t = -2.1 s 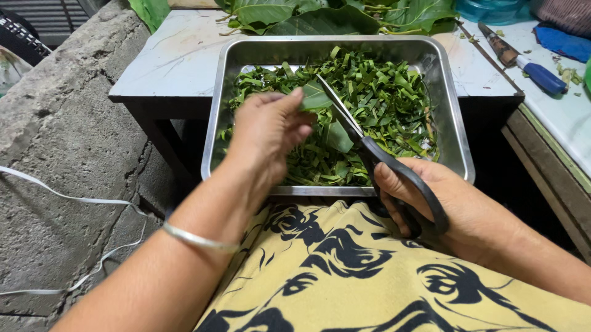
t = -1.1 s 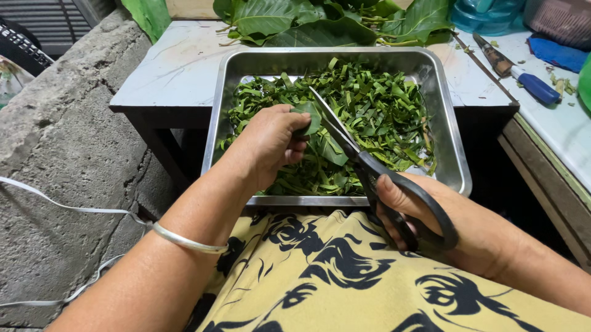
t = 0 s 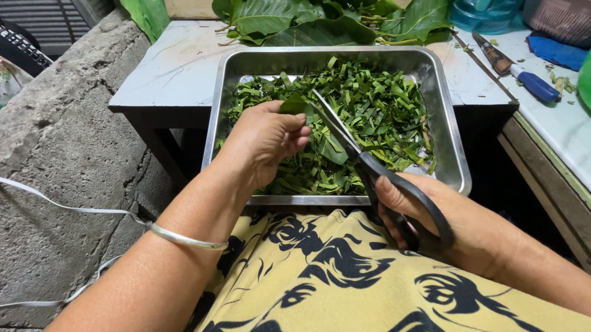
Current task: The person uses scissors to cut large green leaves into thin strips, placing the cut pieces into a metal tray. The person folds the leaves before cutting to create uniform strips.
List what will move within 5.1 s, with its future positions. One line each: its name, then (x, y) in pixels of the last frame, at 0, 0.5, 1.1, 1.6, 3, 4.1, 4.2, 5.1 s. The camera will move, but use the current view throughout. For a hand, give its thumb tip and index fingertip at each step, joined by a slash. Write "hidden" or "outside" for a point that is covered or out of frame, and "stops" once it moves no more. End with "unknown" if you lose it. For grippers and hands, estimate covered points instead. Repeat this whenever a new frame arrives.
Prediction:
small green leaf piece: (296, 108) (296, 108) (308, 115) (307, 117) (310, 117) (308, 119) stops
left hand: (304, 114)/(306, 111) (298, 113)/(296, 123) (303, 118)/(300, 133) (302, 119)/(299, 133) (310, 121)/(308, 126) (305, 123)/(299, 120) (302, 121)/(298, 118) (305, 128)/(300, 121)
right hand: (381, 180)/(392, 223) (378, 186)/(394, 225) (385, 184)/(395, 228) (380, 180)/(399, 227) (375, 193)/(382, 215) (378, 196)/(385, 220) (377, 190)/(388, 222) (378, 196)/(387, 221)

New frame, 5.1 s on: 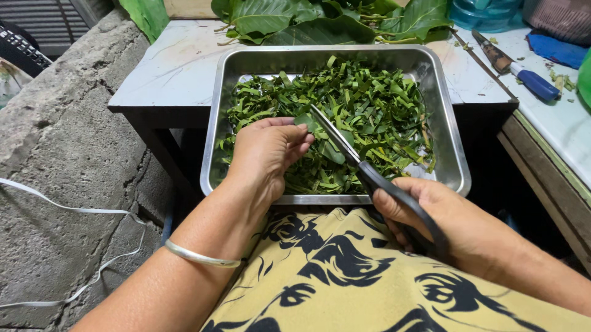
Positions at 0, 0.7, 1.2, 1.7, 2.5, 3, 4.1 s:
black-handled scissors: (363, 168) (357, 173) (357, 174) (360, 175) (373, 159) (367, 159) (360, 169)
small green leaf piece: (333, 151) (333, 151) (333, 151) (333, 151) (325, 137) (304, 135) (303, 125)
left hand: (303, 127)/(297, 120) (304, 132)/(298, 124) (305, 133)/(292, 121) (305, 138)/(287, 122) (327, 153)/(307, 152) (312, 146)/(297, 146) (306, 126)/(306, 126)
right hand: (376, 195)/(386, 220) (367, 196)/(383, 224) (365, 197)/(381, 224) (364, 205)/(391, 223) (381, 185)/(397, 206) (375, 183)/(392, 210) (369, 195)/(384, 219)

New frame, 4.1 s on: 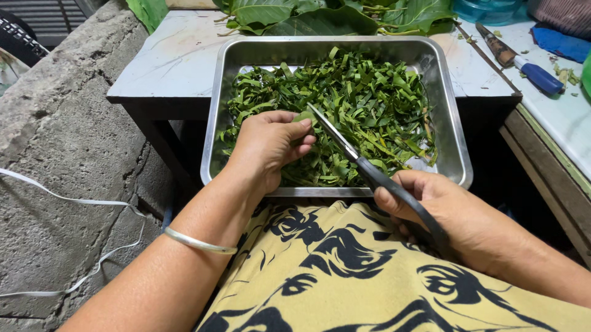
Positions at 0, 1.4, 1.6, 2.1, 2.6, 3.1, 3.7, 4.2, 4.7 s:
small green leaf piece: (306, 118) (306, 128) (309, 133) (309, 129) (308, 129) (305, 130) (314, 121) hidden hidden
left hand: (308, 120)/(308, 120) (302, 130)/(298, 125) (305, 133)/(303, 126) (302, 128)/(296, 122) (301, 130)/(302, 123) (305, 131)/(295, 123) (309, 122)/(313, 134) (311, 127)/(314, 134) (311, 136)/(311, 130)
right hand: (371, 190)/(386, 214) (370, 194)/(384, 219) (365, 193)/(387, 216) (370, 193)/(386, 215) (369, 188)/(387, 222) (368, 203)/(381, 220) (364, 197)/(387, 219) (367, 202)/(386, 223) (378, 181)/(391, 211)

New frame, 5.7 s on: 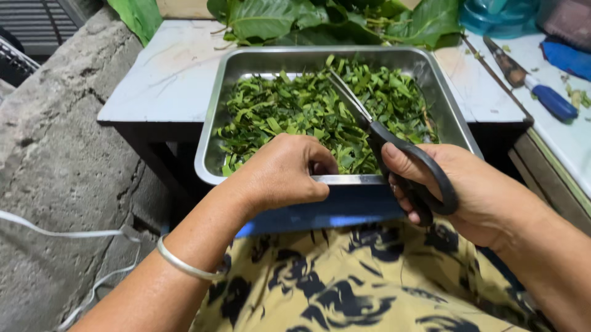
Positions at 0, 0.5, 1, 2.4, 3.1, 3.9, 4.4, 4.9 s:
black-handled scissors: (378, 132) (351, 83) (340, 96) (373, 43) (365, 51) (381, 77) (412, 91) (405, 116)
metal tray of leaf strips: (334, 115) (325, 109) (330, 106) (346, 76) stops
large green leaf: (325, 38) (325, 38) (325, 38) outside (306, 88) (323, 114) (283, 123) (269, 117)
left hand: (321, 189)/(334, 171) (313, 186)/(324, 174) (322, 133)/(307, 121) outside (299, 98)/(295, 81) (320, 94)/(322, 79) (295, 105)/(323, 72) (274, 112)/(314, 83)
right hand: (388, 144)/(395, 183) (361, 102)/(377, 134) (341, 123)/(376, 123) (372, 61)/(378, 79) (376, 71)/(384, 94) (391, 99)/(406, 121) (435, 104)/(439, 141) (450, 128)/(448, 170)

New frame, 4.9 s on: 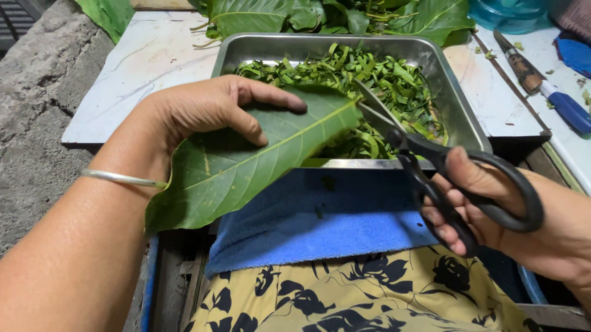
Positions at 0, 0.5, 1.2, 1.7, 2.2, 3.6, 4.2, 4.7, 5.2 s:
black-handled scissors: (409, 144) (407, 151) (397, 93) (401, 97) (406, 103) stops
large green leaf: (254, 157) (256, 155) (277, 138) (290, 117) (333, 100) (336, 36) (339, 58) (326, 76) (322, 103)
left hand: (261, 144)/(304, 107) (263, 146)/(308, 112) (284, 123)/(319, 94) (301, 106)/(335, 93) (333, 111)/(324, 90) (346, 74)/(339, 84) (327, 73)/(323, 85) (294, 56)/(291, 64) (260, 38)/(255, 44)
right hand: (461, 155)/(459, 200) (437, 163)/(431, 198) (399, 119)/(435, 112) (362, 117)/(356, 103) (363, 100)/(367, 103) (357, 83)/(355, 79) (338, 99)/(337, 95) (336, 122)/(339, 118) (340, 145)/(345, 139)

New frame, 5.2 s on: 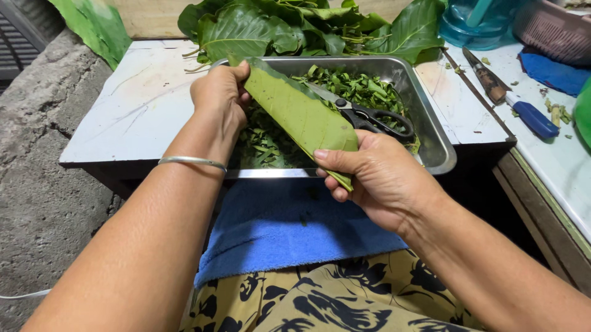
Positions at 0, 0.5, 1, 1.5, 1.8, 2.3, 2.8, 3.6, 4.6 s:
black-handled scissors: (351, 109) (351, 109) (353, 108) (365, 114) (367, 110) (406, 96) (386, 108) (395, 161) (384, 181)
large green leaf: (300, 116) (307, 100) (297, 112) (306, 119) (310, 117) (305, 121) (298, 127) (268, 171) (248, 195)
left hand: (246, 62)/(241, 67) (280, 87)/(275, 86) (282, 113)/(283, 98) (294, 111)/(294, 98) (298, 114)/(296, 100) (292, 118)/(291, 95) (292, 114)/(297, 95) (294, 126)/(307, 114) (287, 144)/(317, 122)
right hand: (316, 153)/(322, 147) (311, 132)/(314, 132) (371, 121)/(387, 107) (386, 124)/(393, 119) (365, 124)/(388, 118) (413, 112)/(420, 88) (398, 106)/(401, 130) (411, 157)/(418, 193) (401, 176)/(409, 196)

